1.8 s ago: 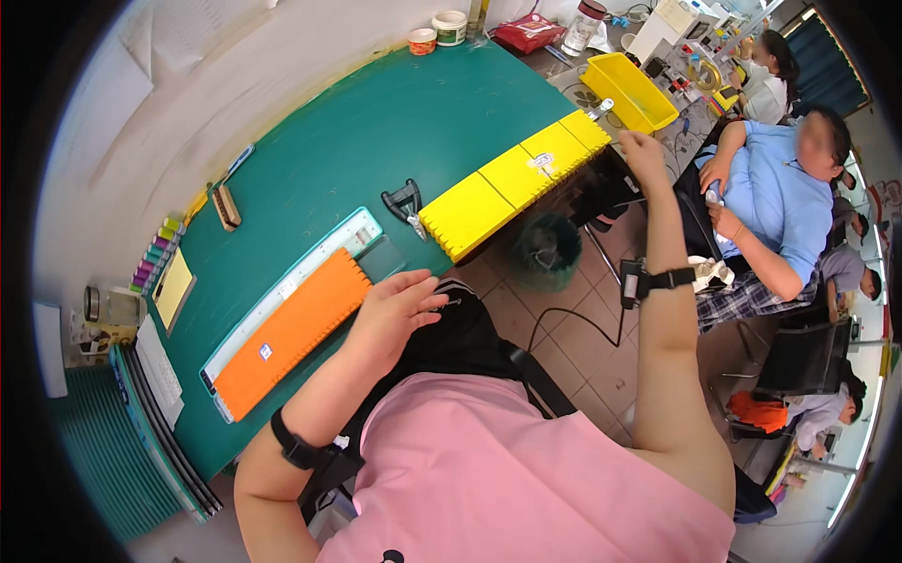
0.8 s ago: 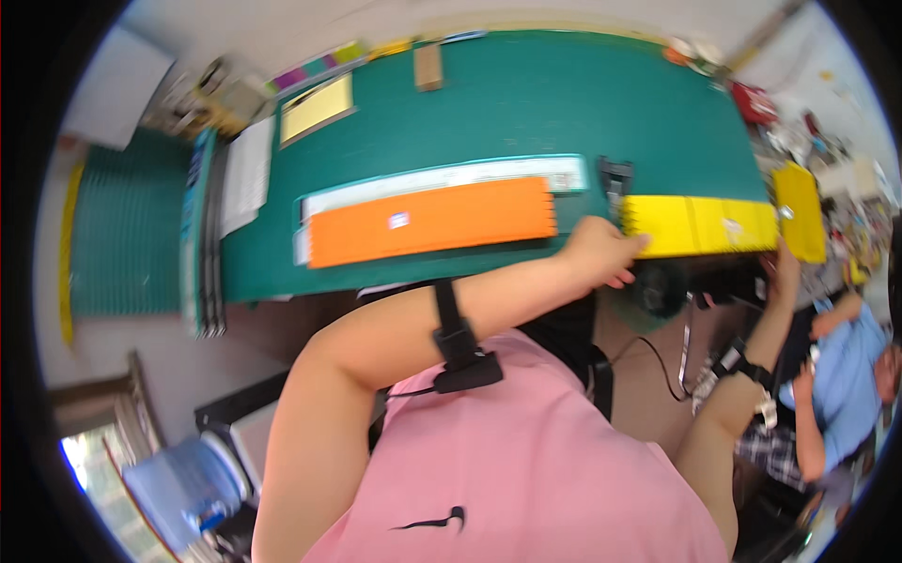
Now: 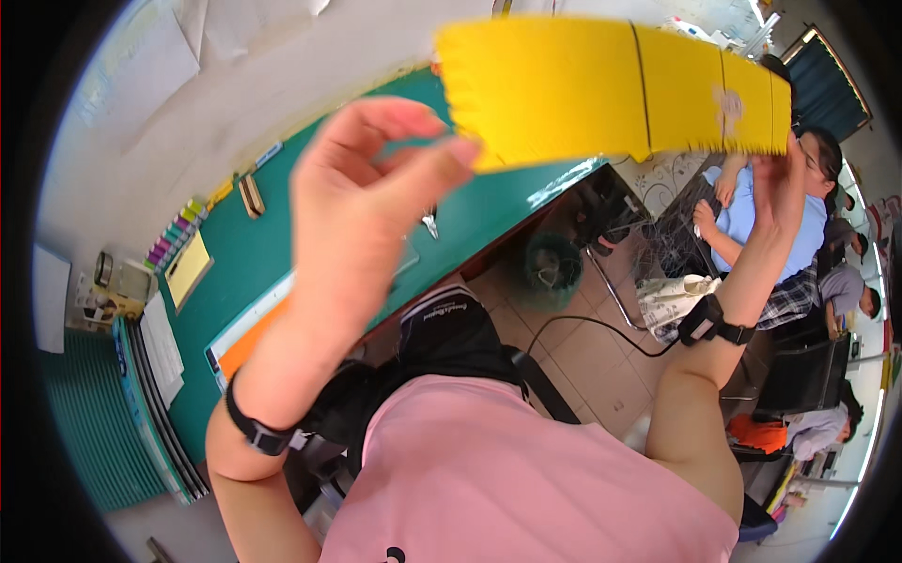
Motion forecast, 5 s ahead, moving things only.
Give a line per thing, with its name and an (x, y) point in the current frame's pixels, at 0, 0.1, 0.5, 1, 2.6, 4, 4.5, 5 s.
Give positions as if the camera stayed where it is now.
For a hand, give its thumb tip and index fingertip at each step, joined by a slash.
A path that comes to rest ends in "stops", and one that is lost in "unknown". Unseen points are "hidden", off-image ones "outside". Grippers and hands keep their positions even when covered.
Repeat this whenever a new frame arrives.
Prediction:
stack of yellow foam boards: (641, 90) (674, 7) hidden hidden hidden hidden hidden hidden
left hand: (458, 151)/(440, 125) (410, 51)/(384, 17) unknown
right hand: (792, 141)/(777, 122) (814, 110)/(798, 92) unknown

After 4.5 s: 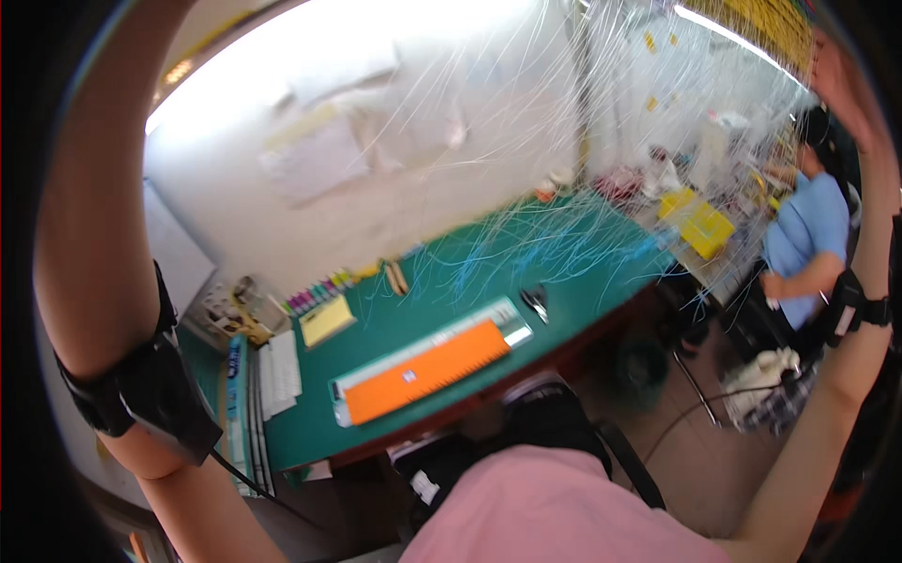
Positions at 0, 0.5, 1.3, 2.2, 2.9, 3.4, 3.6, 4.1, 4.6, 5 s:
red-topped stack of multicolored foam boards: (754, 23) (659, 230) (593, 279) (608, 294) (657, 328) (599, 299) (602, 300) (658, 329) (653, 328) (601, 306)

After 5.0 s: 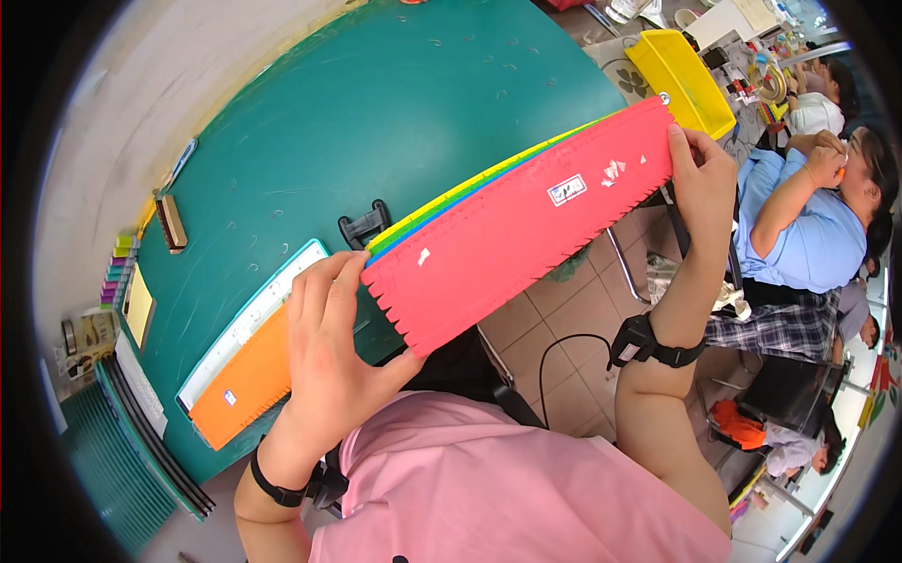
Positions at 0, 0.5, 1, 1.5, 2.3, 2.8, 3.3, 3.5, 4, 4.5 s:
red-topped stack of multicolored foam boards: (524, 225) (553, 264) (541, 236) (532, 231) (548, 252) (623, 322) (594, 299) (536, 246) (535, 231) (590, 291)
left hand: (409, 334)/(367, 257) (414, 361)/(372, 285) (417, 339)/(379, 263) (411, 336)/(377, 262) (419, 354)/(376, 271) (487, 429)/(454, 358) (464, 409)/(427, 333) (417, 351)/(381, 272) (423, 336)/(386, 255) (459, 386)/(418, 314)
right hand: (672, 129)/(675, 137) (718, 154)/(711, 149) (692, 140)/(687, 135) (679, 127)/(673, 126) (706, 135)/(696, 134) (765, 218)/(755, 207) (741, 189)/(730, 182) (682, 140)/(679, 140) (676, 126)/(674, 129) (737, 172)/(727, 166)

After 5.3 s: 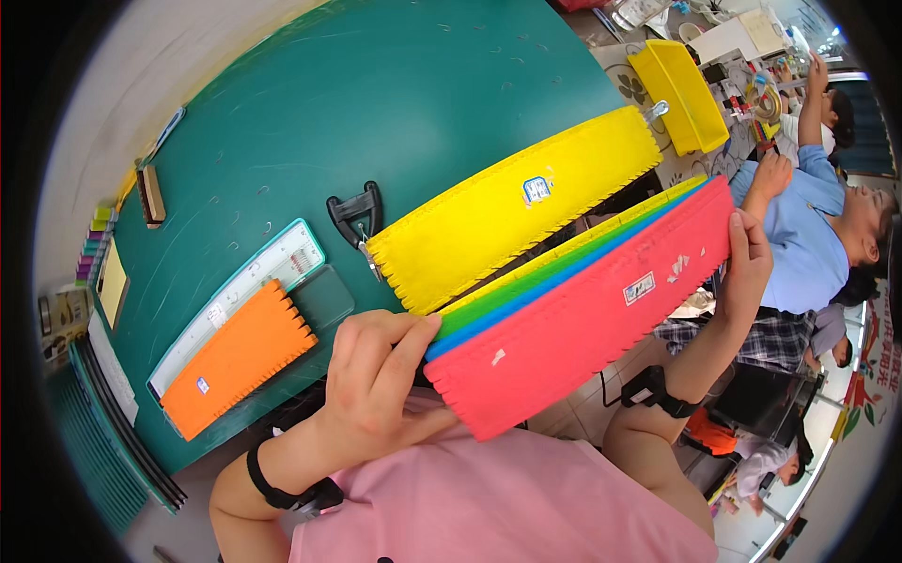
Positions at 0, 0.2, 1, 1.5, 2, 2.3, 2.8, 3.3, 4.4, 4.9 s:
red-topped stack of multicolored foam boards: (589, 310) (586, 308) (572, 274) (533, 234) (527, 230) (526, 229) (541, 244) (600, 315) (532, 239) (550, 258)
left hand: (459, 395)/(436, 322) (455, 392)/(432, 320) (441, 362)/(410, 285) (406, 327)/(379, 237) (400, 319)/(374, 228) (402, 317)/(374, 232) (408, 329)/(368, 251) (455, 387)/(443, 350) (411, 327)/(383, 247) (417, 329)/(386, 258)
right hand: (734, 217)/(727, 210) (735, 217)/(725, 210) (727, 188)/(718, 177) (680, 144)/(676, 140) (678, 141)/(670, 137) (675, 139)/(668, 136) (702, 147)/(690, 139) (748, 217)/(728, 193) (681, 143)/(674, 138) (707, 150)/(689, 139)

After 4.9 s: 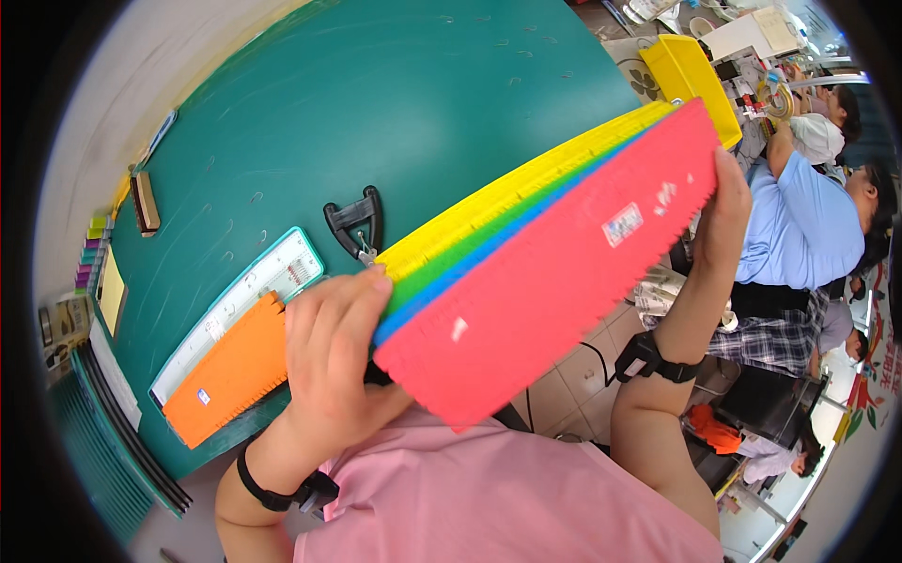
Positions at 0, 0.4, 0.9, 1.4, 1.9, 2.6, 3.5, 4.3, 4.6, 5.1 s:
red-topped stack of multicolored foam boards: (561, 267) (609, 332) (552, 274) (542, 251) (555, 259) (598, 333) (594, 311) (548, 257) (524, 229) (519, 177)
left hand: (421, 343)/(386, 273) (474, 404)/(458, 350) (417, 350)/(385, 277) (418, 330)/(379, 246) (423, 327)/(389, 254) (466, 394)/(447, 344) (466, 383)/(441, 334) (433, 338)/(400, 267) (412, 317)/(370, 242) (405, 334)/(375, 228)
right hand: (723, 152)/(704, 140) (758, 225)/(737, 211) (723, 169)/(703, 159) (696, 150)/(682, 145) (713, 151)/(695, 141) (748, 232)/(728, 221) (738, 197)/(720, 187) (697, 146)/(680, 142) (681, 131)/(660, 132) (649, 100)/(633, 105)

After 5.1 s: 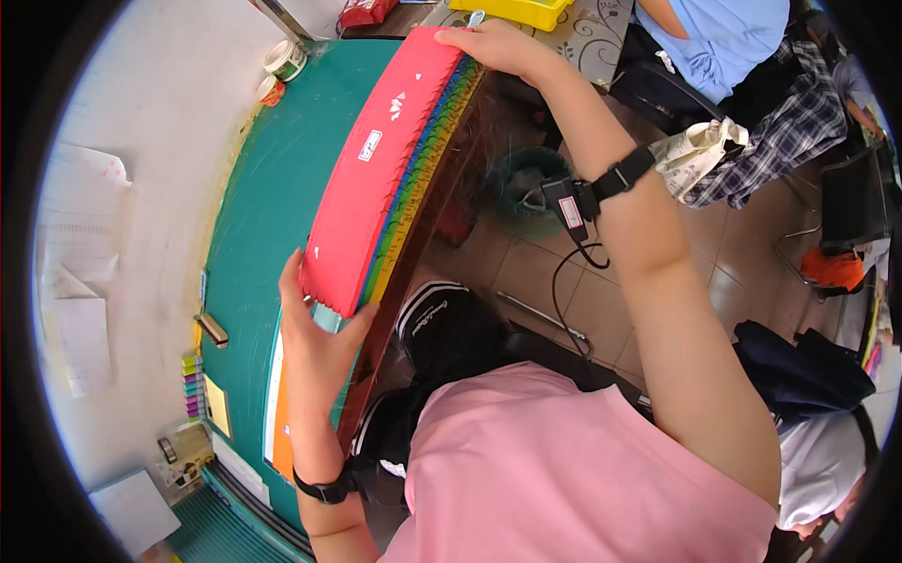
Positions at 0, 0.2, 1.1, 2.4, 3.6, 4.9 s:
left hand: (365, 307)/(300, 250) (373, 301)/(313, 234) (320, 270)/(364, 272) unknown

